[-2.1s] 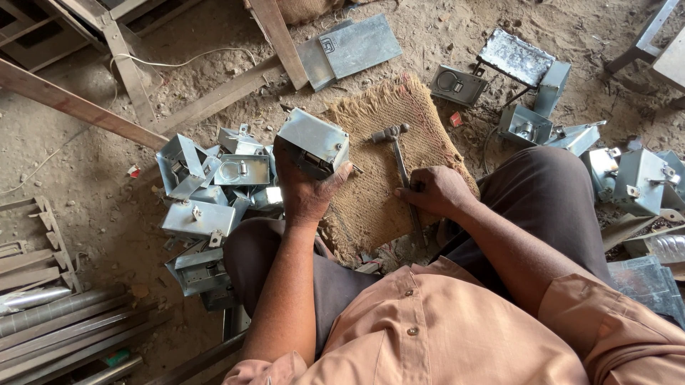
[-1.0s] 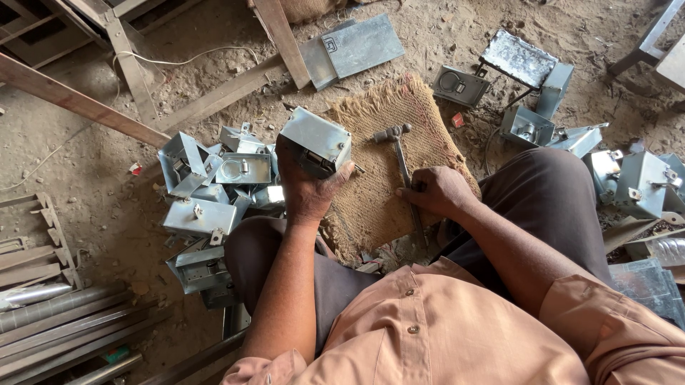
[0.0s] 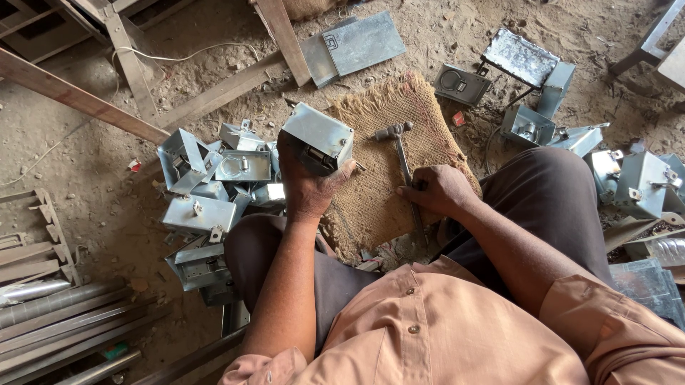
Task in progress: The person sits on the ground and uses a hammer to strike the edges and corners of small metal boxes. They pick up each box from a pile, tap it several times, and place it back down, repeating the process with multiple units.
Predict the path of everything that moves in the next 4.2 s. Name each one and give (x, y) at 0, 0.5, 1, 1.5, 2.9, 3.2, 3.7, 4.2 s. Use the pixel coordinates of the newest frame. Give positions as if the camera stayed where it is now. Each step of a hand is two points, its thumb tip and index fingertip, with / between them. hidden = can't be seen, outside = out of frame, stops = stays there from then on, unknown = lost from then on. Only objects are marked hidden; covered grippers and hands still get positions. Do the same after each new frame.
small galvanized metal box: (317, 138) (317, 138) (317, 138) (318, 138) (318, 136) (319, 136) (319, 137) (284, 154)
left hand: (357, 163)/(300, 124) (356, 164)/(303, 126) (357, 163)/(302, 125) (356, 164)/(302, 125) (359, 163)/(302, 122) (358, 163)/(301, 122) (357, 164)/(301, 124) (298, 161)/(266, 136)

